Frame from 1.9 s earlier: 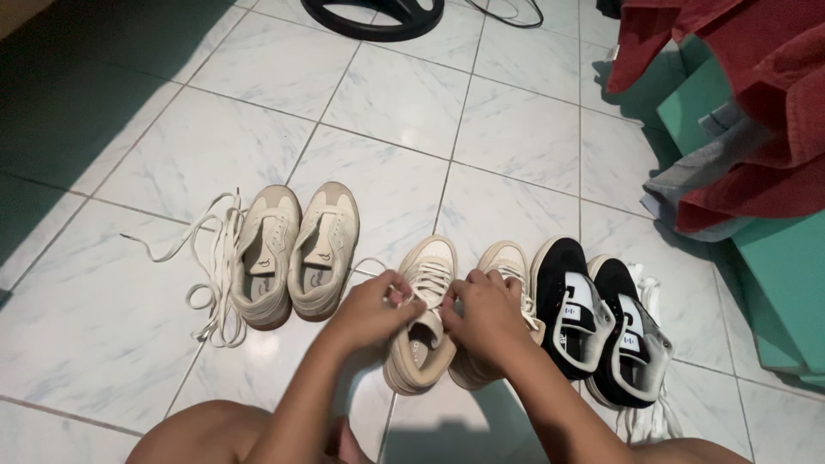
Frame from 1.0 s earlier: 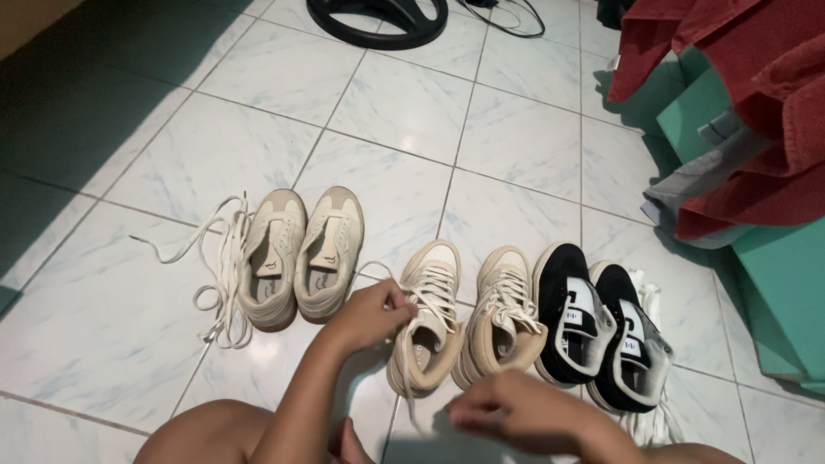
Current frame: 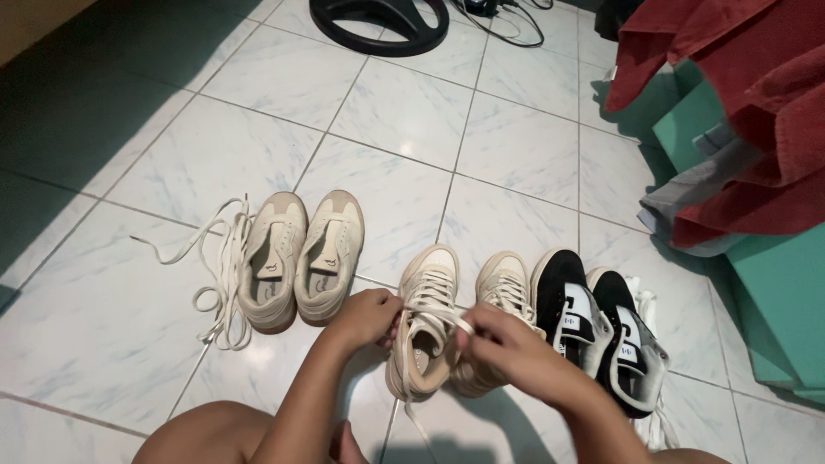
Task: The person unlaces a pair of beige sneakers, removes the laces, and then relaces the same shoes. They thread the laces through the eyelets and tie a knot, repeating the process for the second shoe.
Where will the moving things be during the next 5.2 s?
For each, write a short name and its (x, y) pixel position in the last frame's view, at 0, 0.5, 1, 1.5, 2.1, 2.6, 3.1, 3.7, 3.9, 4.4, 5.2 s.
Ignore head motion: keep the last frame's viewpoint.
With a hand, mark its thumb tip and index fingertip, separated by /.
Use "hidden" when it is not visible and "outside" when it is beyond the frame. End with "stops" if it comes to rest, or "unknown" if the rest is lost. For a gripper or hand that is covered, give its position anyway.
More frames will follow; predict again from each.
cream shoelace: (432, 303) (432, 301) (431, 299) (417, 299) (417, 301) (419, 302) (417, 300) (404, 298) (403, 291) (409, 300) (413, 300)
left hand: (402, 300)/(400, 323) (400, 319)/(397, 323) (415, 322)/(411, 335) (395, 300)/(387, 298) (398, 295)/(388, 294) (393, 280)/(395, 295) (377, 279)/(370, 290) (349, 242)/(338, 244) (306, 236)/(309, 217) (362, 270)/(350, 233) (362, 267)/(355, 276)
right hand: (460, 341)/(457, 349) (498, 445)/(487, 443) (420, 362)/(443, 333) (411, 387)/(429, 354) (416, 394)/(428, 370) (421, 389)/(431, 367) (424, 384)/(433, 364) (417, 383)/(429, 365) (416, 383)/(429, 365) (414, 385)/(426, 368) (415, 387)/(427, 373)

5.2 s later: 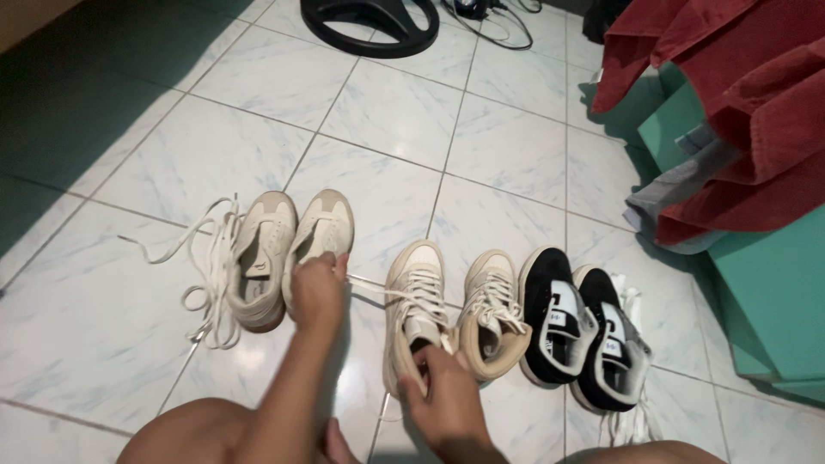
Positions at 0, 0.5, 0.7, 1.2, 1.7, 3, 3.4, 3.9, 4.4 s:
beige high-top sneaker: (416, 318) (417, 316) (408, 318) (402, 319) (399, 323) (415, 312) stops
cream shoelace: (402, 293) (424, 291) (415, 288) (408, 288) (411, 294) (424, 295) (408, 287) (395, 284) (414, 289)
left hand: (351, 261)/(344, 269) (404, 307)/(377, 339) (380, 299)/(373, 343) (377, 299)/(364, 341) (376, 300)/(362, 327) (405, 313)/(395, 349) (407, 313)/(390, 319) (410, 313)/(392, 325) (413, 305)/(389, 315)
right hand: (403, 377)/(415, 364) (451, 329)/(451, 323) (452, 309)/(451, 309) (409, 305)/(410, 311) (429, 287)/(423, 302) (506, 359)/(501, 365) (428, 302)/(435, 305) (392, 253)/(401, 263) (479, 413)/(477, 426)

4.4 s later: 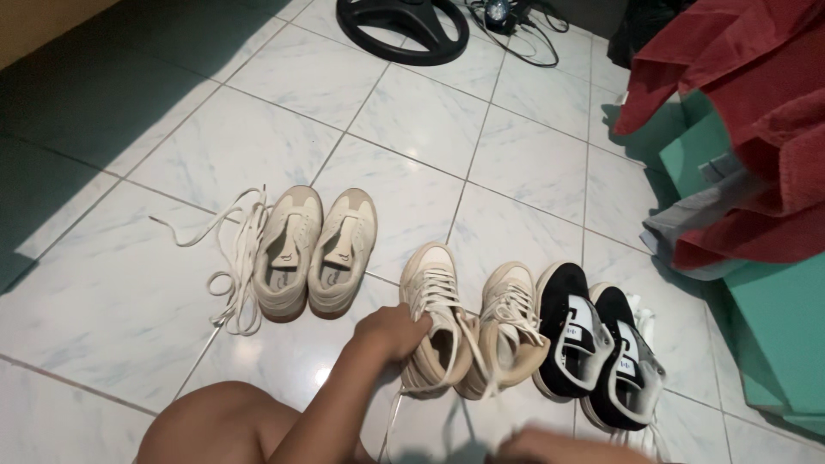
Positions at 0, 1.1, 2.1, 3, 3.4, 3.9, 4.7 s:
cream shoelace: (442, 298) (437, 296) (437, 297) (427, 295) stops
left hand: (434, 314)/(408, 322) (422, 306)/(415, 317) (430, 303)/(417, 305) (392, 285)/(385, 287) (411, 297)/(395, 310) (388, 274)/(380, 304) (395, 276)/(382, 310)
right hand: (500, 424)/(497, 437) (453, 317)/(471, 322) (457, 317)/(466, 322) (455, 330)/(468, 333) stops

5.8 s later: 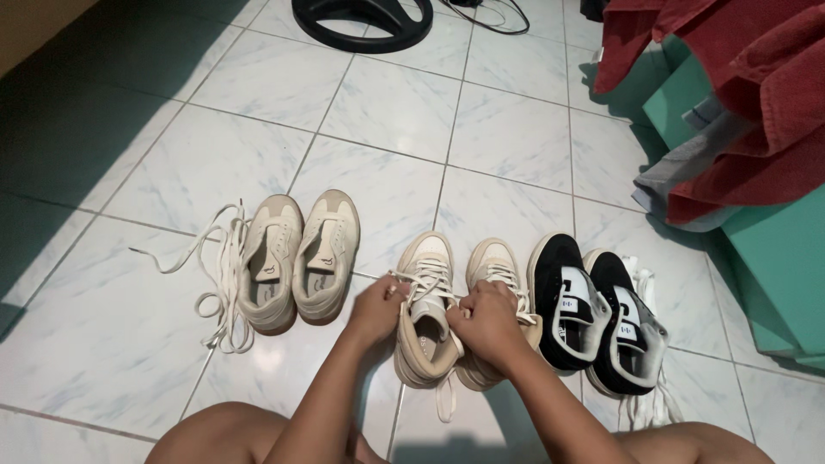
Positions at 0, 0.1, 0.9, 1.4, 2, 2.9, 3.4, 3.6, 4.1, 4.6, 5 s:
left hand: (400, 283)/(401, 286) (332, 265)/(344, 266) (437, 325)/(402, 290) (444, 332)/(399, 265) (456, 353)/(464, 343) (466, 332)/(453, 313) (417, 315)/(398, 310) (423, 320)/(405, 313) (453, 340)/(436, 331) (440, 328)/(421, 331) (417, 320)/(397, 324)
right hand: (453, 311)/(464, 318) (453, 311)/(463, 316) (451, 300)/(466, 303) (454, 294)/(459, 300) (485, 333)/(489, 347) (480, 344)/(478, 358) (434, 296)/(439, 295) (429, 294)/(440, 297) (437, 296)/(441, 296) (436, 287)/(440, 298) (444, 274)/(439, 282)

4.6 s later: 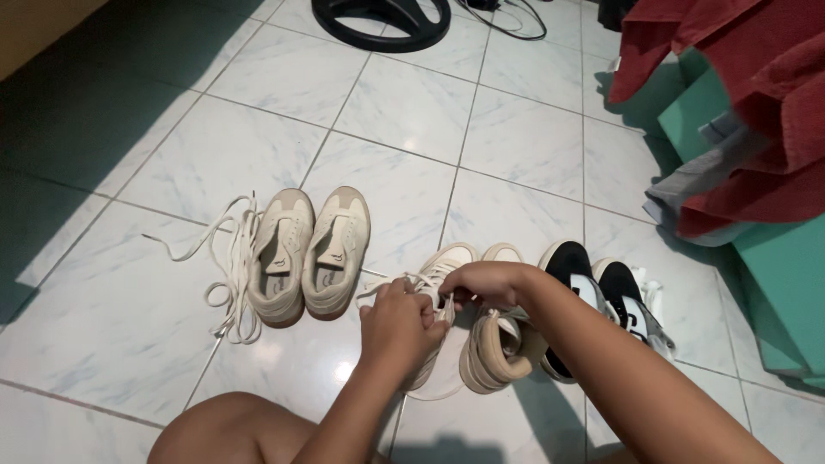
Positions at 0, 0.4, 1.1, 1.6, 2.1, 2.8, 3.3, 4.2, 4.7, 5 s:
cream shoelace: (436, 282) (432, 280) (432, 277) (437, 273) (447, 268) (469, 264) (433, 271) (417, 281) (430, 288) (431, 286)
left hand: (445, 330)/(426, 332) (422, 321)/(402, 324) (415, 319)/(397, 316) (405, 305)/(385, 307) (413, 308)/(392, 310) (416, 304)/(397, 306) (445, 316)/(420, 314) (408, 295)/(395, 298) (417, 282)/(410, 280) (416, 303)/(419, 301)
right hand: (441, 289)/(444, 300) (450, 276)/(444, 284) (453, 251)/(454, 262) (486, 256)/(476, 228) (507, 240)/(498, 245) (574, 216)/(582, 272) (547, 385)/(527, 381) (453, 304)/(451, 275) (452, 325)/(448, 311) (450, 305)/(445, 304)

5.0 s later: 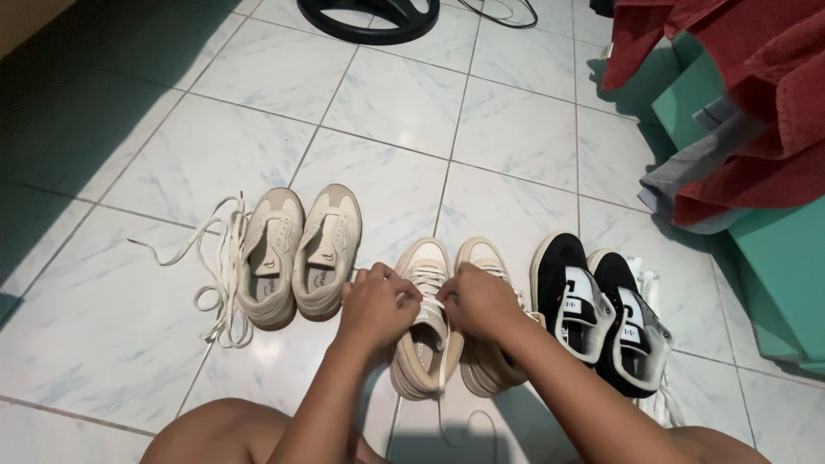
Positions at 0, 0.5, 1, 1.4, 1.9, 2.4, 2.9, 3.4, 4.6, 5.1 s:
beige high-top sneaker: (425, 318) (428, 319) (429, 330) (427, 321) (411, 286) (433, 295) stops
cream shoelace: (428, 284) (427, 283) (432, 291) (427, 285) (420, 260) (432, 270) (432, 273) (430, 272) (439, 263) (436, 263)
left hand: (413, 302)/(416, 299) (415, 310)/(421, 300) (421, 300)/(419, 301) (416, 300)/(404, 294) (369, 251)/(366, 237) (321, 236)/(329, 231) (64, 261)/(70, 267) (137, 270)/(72, 303) (430, 339)/(422, 345) (418, 274)/(418, 275)
right hand: (447, 302)/(442, 302) (444, 304)/(443, 303) (450, 314)/(450, 311) (446, 293)/(462, 293) (574, 252)/(568, 257) (665, 297)/(636, 316) (757, 323)/(734, 335) (604, 378)/(623, 395) (458, 378)/(464, 385) (455, 271)/(464, 272)

